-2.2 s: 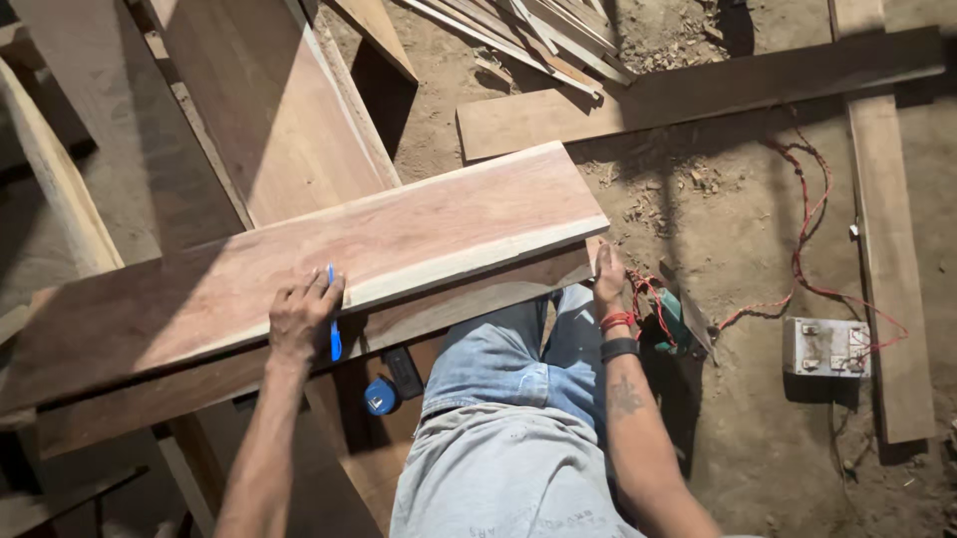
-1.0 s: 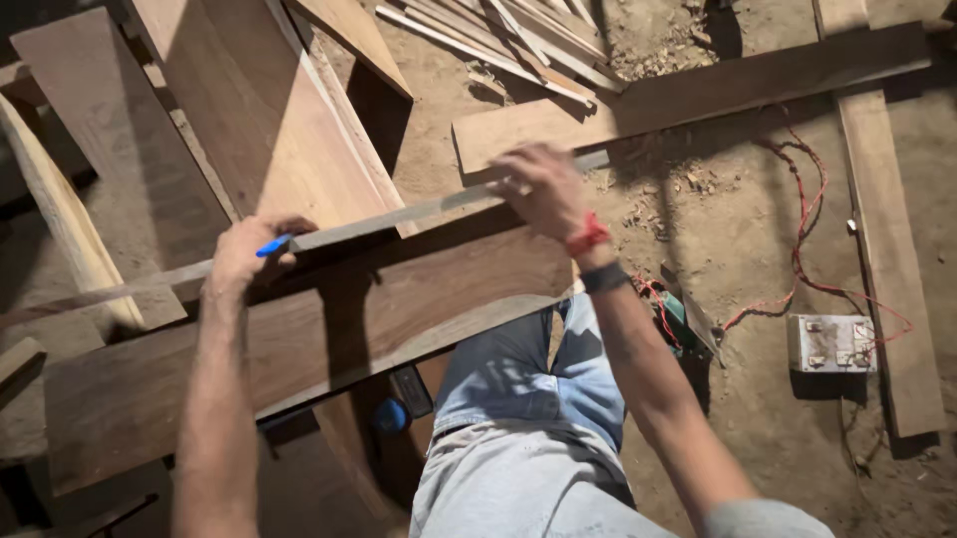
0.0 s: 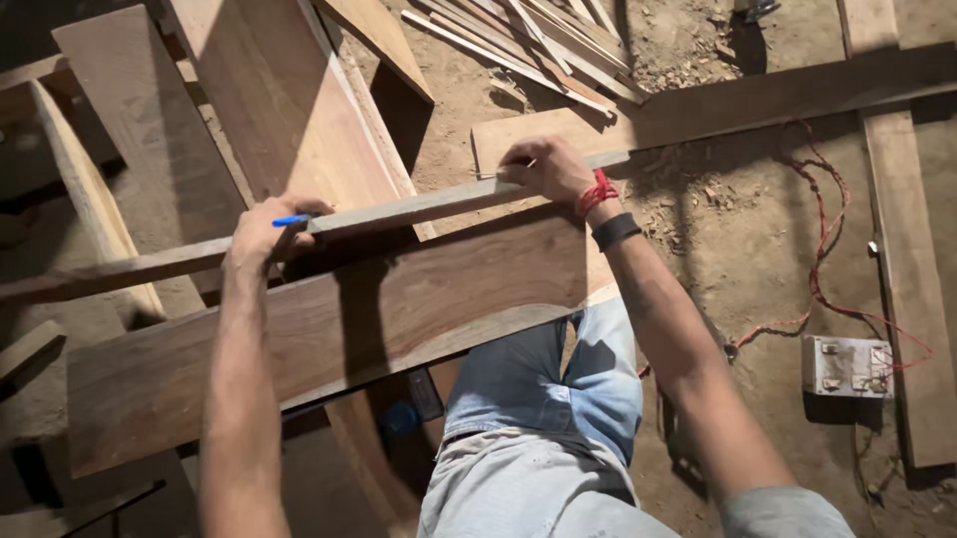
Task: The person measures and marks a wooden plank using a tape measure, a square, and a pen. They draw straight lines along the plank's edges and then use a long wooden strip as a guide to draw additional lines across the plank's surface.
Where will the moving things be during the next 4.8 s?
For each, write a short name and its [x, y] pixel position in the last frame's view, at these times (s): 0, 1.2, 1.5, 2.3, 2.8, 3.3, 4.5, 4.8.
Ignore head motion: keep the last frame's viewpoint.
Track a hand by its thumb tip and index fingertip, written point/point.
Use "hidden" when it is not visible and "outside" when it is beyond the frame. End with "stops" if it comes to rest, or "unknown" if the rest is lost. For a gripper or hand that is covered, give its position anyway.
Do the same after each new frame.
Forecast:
pinkish plank with pale edge: [329, 229] [309, 227] [296, 231] [300, 233] [301, 232] [300, 234] [331, 227] [309, 210]
tan-brown plank with wavy grain: [351, 326] [351, 326] [351, 326] [351, 326] [351, 326] [351, 326] [355, 329] [348, 303]
blue ballpoint pen: [293, 221] [287, 194] [327, 194] [371, 190] [370, 189] [362, 192] [319, 244] [269, 225]
left hand: [313, 245]/[325, 213] [333, 187]/[333, 167] [384, 173]/[397, 164] [422, 193]/[419, 187] [420, 191]/[417, 186] [412, 183]/[411, 177] [314, 232]/[322, 215] [292, 223]/[274, 207]
right hand: [502, 173]/[505, 168] [557, 180]/[573, 146] [557, 179]/[578, 149] [559, 176]/[577, 147] [557, 177]/[578, 146] [553, 178]/[576, 147] [602, 274]/[563, 251] [611, 250]/[585, 235]

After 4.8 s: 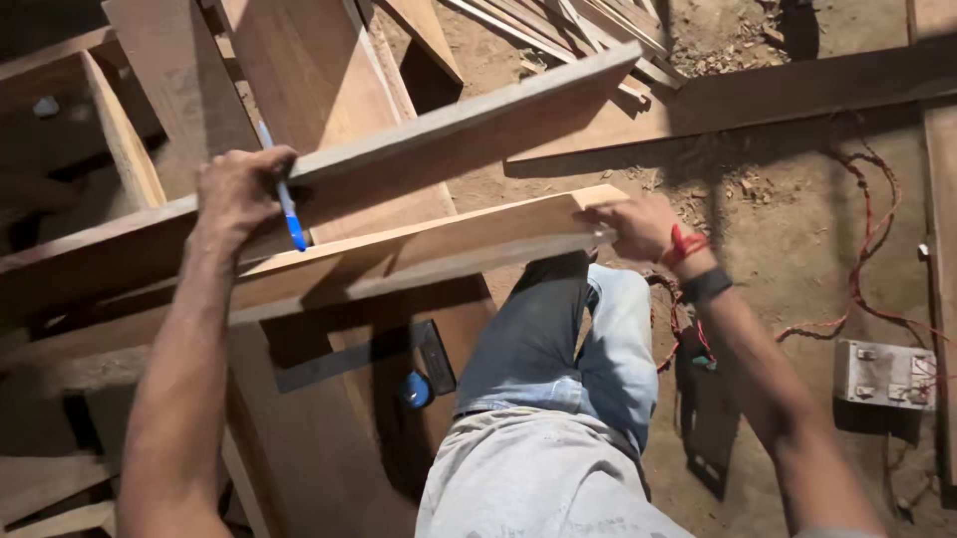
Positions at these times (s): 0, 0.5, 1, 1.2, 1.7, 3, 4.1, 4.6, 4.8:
pinkish plank with pale edge: [321, 179] [257, 104] [298, 152] [306, 153] [321, 164] [341, 258] [338, 275] [374, 353] [381, 350]
tan-brown plank with wavy grain: [351, 269] [341, 229] [330, 237] [331, 236] [332, 237] [332, 228] [336, 260] [358, 295] [363, 292]
blue ballpoint pen: [283, 191] [149, 161] [199, 175] [200, 181] [201, 191] [323, 280] [327, 283] [369, 364] [370, 361]
left hand: [304, 191]/[288, 174] [209, 153]/[169, 130] [217, 186]/[213, 140] [220, 194]/[217, 145] [225, 189]/[228, 146] [317, 275]/[327, 254] [321, 275]/[326, 240] [358, 342]/[372, 311] [361, 346]/[375, 314]
right hand: [620, 236]/[595, 220] [591, 152]/[598, 127] [593, 154]/[604, 92] [591, 157]/[615, 94] [594, 155]/[609, 122] [638, 149]/[604, 119] [640, 136]/[632, 148] [674, 230]/[665, 245] [675, 240]/[667, 254]

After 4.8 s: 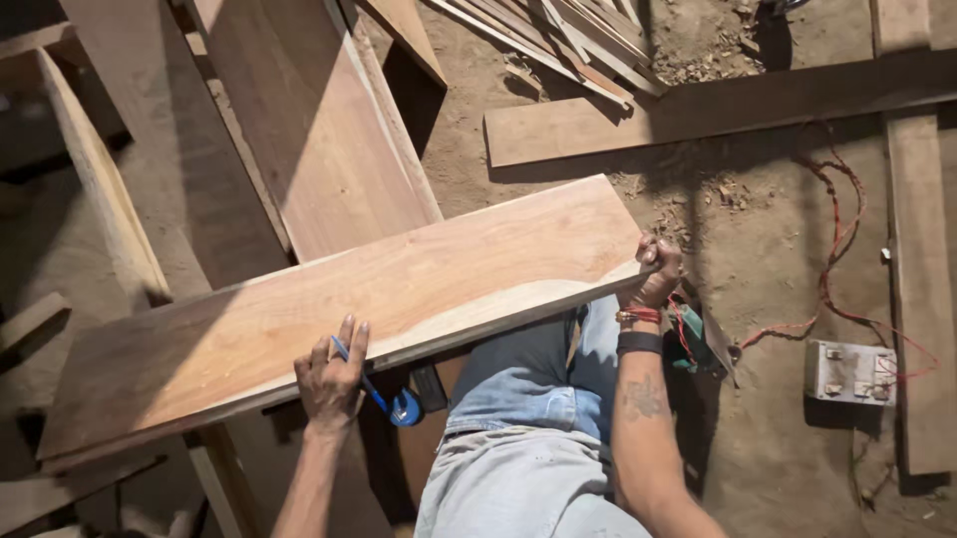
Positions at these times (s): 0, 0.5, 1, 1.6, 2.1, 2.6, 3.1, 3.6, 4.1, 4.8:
pinkish plank with pale edge: [371, 363] [384, 373] [407, 363] hidden hidden hidden [360, 336] [369, 317] [366, 310] [355, 315]
tan-brown plank with wavy grain: [351, 305] [373, 308] [393, 296] [385, 302] [339, 319] [336, 322] [337, 268] [337, 207] [343, 192] [343, 192]
blue ballpoint pen: [359, 374] [362, 368] [375, 357] [370, 355] [360, 374] [360, 379] [319, 307] [324, 163] [354, 258] [326, 403]
left hand: [349, 359]/[363, 325] [358, 369]/[372, 331] [369, 362]/[381, 328] [378, 366]/[381, 331] [348, 369]/[366, 330] [358, 361]/[371, 333] [320, 301]/[324, 270] [341, 165]/[324, 141] [369, 243]/[353, 223] [317, 400]/[321, 358]
right hand: [665, 244]/[658, 259] [674, 253]/[664, 265] [678, 247]/[667, 257] [680, 243]/[668, 258] [623, 241]/[634, 227] [603, 230]/[615, 222] [632, 160]/[636, 171] [614, 230]/[614, 237] [611, 225]/[611, 206] [611, 218]/[610, 197]

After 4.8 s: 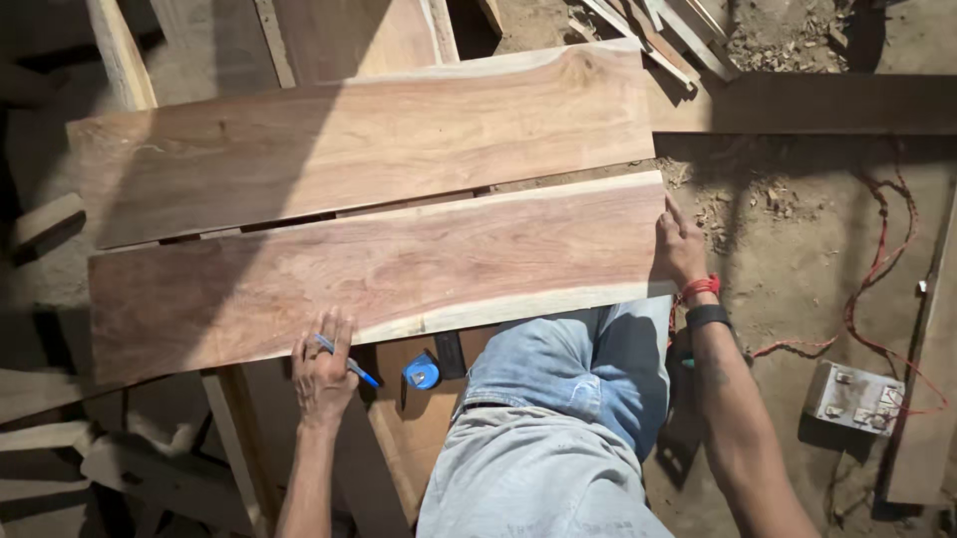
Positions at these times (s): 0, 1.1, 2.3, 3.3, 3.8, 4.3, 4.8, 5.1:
pinkish plank with pale edge: [386, 276] [371, 232] [360, 176] [381, 181] [370, 206] [369, 210] [378, 224] [381, 267]
blue ballpoint pen: [347, 362] [289, 268] [495, 245] [480, 239] [318, 225] [287, 226] [314, 211] [339, 294]
left hand: [338, 356]/[347, 316] [290, 269]/[298, 234] [511, 212]/[512, 195] [497, 208]/[495, 193] [353, 217]/[325, 180] [333, 216]/[316, 191] [354, 206]/[335, 178] [363, 286]/[356, 253]
right hand: [665, 217]/[667, 194] [740, 159]/[692, 155] [688, 90]/[679, 94] [698, 112]/[691, 114] [713, 172]/[708, 156] [731, 152]/[710, 158] [713, 163]/[691, 169] [758, 229]/[731, 208]

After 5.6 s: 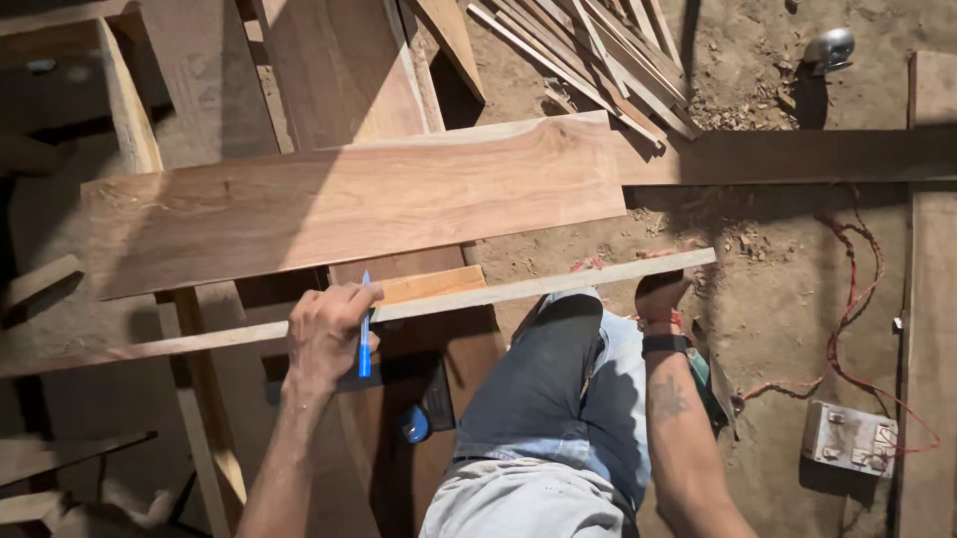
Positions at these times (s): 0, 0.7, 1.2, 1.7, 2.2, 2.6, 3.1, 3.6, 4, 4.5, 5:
pinkish plank with pale edge: [366, 314] [373, 315] [368, 321] [361, 325] [359, 314] [358, 315] [360, 323] [357, 339] [358, 353] stops
tan-brown plank with wavy grain: [363, 203] [363, 203] [363, 203] [363, 203] [363, 203] [363, 203] [363, 203] [363, 203] [363, 203] [348, 198] [357, 120]
blue ballpoint pen: [365, 326] [370, 338] [369, 339] [376, 336] [367, 315] [374, 319] [400, 326] [411, 364] [407, 388] [407, 390] [406, 379]
left hand: [370, 332]/[375, 296] [373, 335]/[380, 306] [367, 321]/[371, 309] [371, 337]/[367, 317] [368, 322]/[362, 299] [369, 327]/[366, 303] [380, 324]/[380, 319] [388, 359]/[394, 337] [390, 373]/[395, 359] [390, 368]/[393, 366] [393, 371]/[396, 356]
right hand: [696, 253]/[665, 256] [699, 261]/[681, 241] [689, 254]/[667, 254] [679, 225]/[663, 236] [659, 214]/[646, 218] [660, 212]/[646, 216] [636, 205]/[628, 201] [758, 170]/[767, 166] [543, 218]/[503, 198] [516, 213]/[484, 180] [514, 124]/[522, 96]

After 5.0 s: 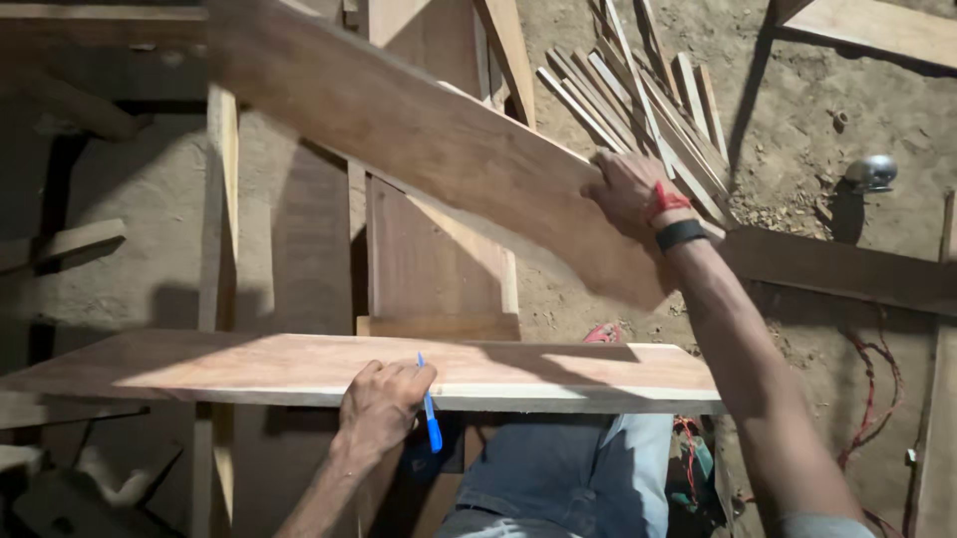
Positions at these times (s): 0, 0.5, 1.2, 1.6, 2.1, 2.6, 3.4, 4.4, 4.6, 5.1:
pinkish plank with pale edge: [389, 369] [386, 377] [393, 366] [385, 364] [392, 359] [389, 355] [418, 378] [388, 365] [387, 361] [395, 359]
tan-brown plank with wavy grain: [449, 154] [451, 169] [442, 159] [414, 171] [418, 166] [416, 203] [487, 223] [513, 192] [579, 153] [807, 115]
blue ballpoint pen: [428, 407] [425, 413] [430, 391] [431, 383] [436, 381] [435, 379] [455, 414] [428, 403] [425, 403] [430, 424]
left hand: [417, 395]/[424, 381] [410, 399]/[417, 388] [415, 381]/[421, 371] [419, 377]/[421, 368] [419, 375]/[425, 363] [419, 371]/[423, 363] [433, 387]/[442, 379] [423, 382]/[423, 379] [421, 384]/[425, 379] [427, 399]/[433, 386]
right hand: [584, 191]/[595, 168] [581, 209]/[594, 188] [576, 216]/[588, 188] [569, 220]/[576, 186] [572, 222]/[579, 189] [603, 228]/[607, 210] [487, 172]/[528, 157] [546, 215]/[550, 226] [600, 204]/[607, 217] [898, 152]/[930, 116]

